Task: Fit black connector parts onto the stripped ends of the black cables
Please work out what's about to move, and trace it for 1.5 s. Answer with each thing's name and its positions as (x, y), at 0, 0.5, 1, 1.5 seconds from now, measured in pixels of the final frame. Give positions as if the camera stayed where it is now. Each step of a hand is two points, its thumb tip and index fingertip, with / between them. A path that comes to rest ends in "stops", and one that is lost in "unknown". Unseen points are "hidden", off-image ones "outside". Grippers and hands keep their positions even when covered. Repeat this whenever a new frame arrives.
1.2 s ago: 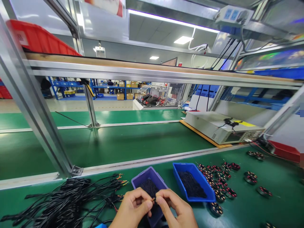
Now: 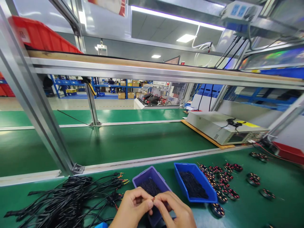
right hand: (156, 197)/(155, 205) (160, 194)/(156, 197) stops

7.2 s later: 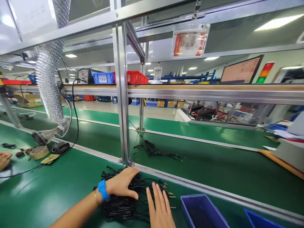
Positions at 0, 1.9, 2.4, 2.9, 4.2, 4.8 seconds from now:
black cable with stripped ends: hidden (177, 223) (191, 225) hidden outside outside
purple plastic bin: (203, 213) outside outside (197, 226) stops
pile of black cables: (126, 198) (113, 181) stops
left hand: (135, 199)/(139, 172) (175, 213)/(174, 223) (198, 218)/outside outside outside outside

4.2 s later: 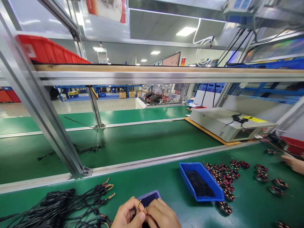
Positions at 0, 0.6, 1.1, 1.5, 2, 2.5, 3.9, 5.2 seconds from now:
left hand: (146, 210)/(143, 214) (145, 213)/(142, 217) (145, 213)/(142, 217) (144, 211)/(141, 217) (146, 215)/(142, 222) (146, 217)/(142, 221) (142, 216)/(137, 213) (145, 211)/(141, 216)
right hand: (149, 208)/(144, 215) (156, 208)/(147, 210) (156, 206)/(147, 209) (156, 205)/(147, 198) (152, 218)/(142, 205) (151, 214)/(141, 209) (149, 215)/(143, 217) (155, 205)/(152, 213)

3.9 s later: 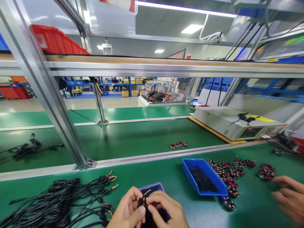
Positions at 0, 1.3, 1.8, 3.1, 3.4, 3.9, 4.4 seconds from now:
black cable with stripped ends: (142, 202) (147, 206) (146, 206) (146, 212) stops
left hand: (146, 203)/(140, 201) (149, 199)/(145, 204) (149, 198)/(144, 204) (150, 204)/(145, 208) (150, 205)/(145, 209) (150, 206)/(145, 211) (150, 201)/(145, 210)
right hand: (152, 204)/(147, 205) (158, 194)/(155, 202) (157, 199)/(154, 205) (159, 197)/(150, 202) (160, 197)/(153, 204) (159, 200)/(151, 207) (158, 196)/(149, 193)

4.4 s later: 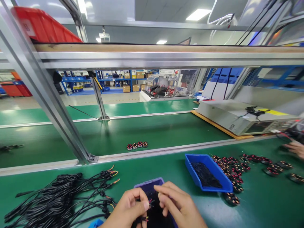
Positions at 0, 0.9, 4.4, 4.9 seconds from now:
black cable with stripped ends: (146, 208) (147, 207) (115, 141) (115, 141)
black cable with stripped ends: hidden hidden (79, 169) (57, 201)
left hand: (151, 197)/(146, 205) (149, 198)/(145, 204) (68, 163)/(72, 166) (52, 196)/(63, 192)
right hand: (159, 192)/(150, 189) (155, 195)/(150, 195) unknown

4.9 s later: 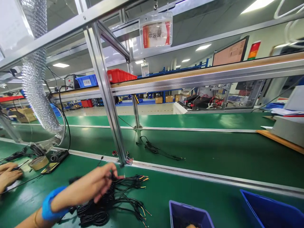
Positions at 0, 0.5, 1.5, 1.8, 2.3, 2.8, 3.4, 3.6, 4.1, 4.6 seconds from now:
black cable with stripped ends: (113, 179) (173, 224) (179, 219) (179, 220) (178, 218) (177, 217) (178, 221) (180, 221) (182, 224) (182, 226)
left hand: (111, 175)/(116, 175) outside (184, 224)/outside outside (183, 225)/(176, 227) (182, 224)/(175, 225) (183, 223)/(173, 225) (184, 225)/(175, 227) outside outside/(175, 227)

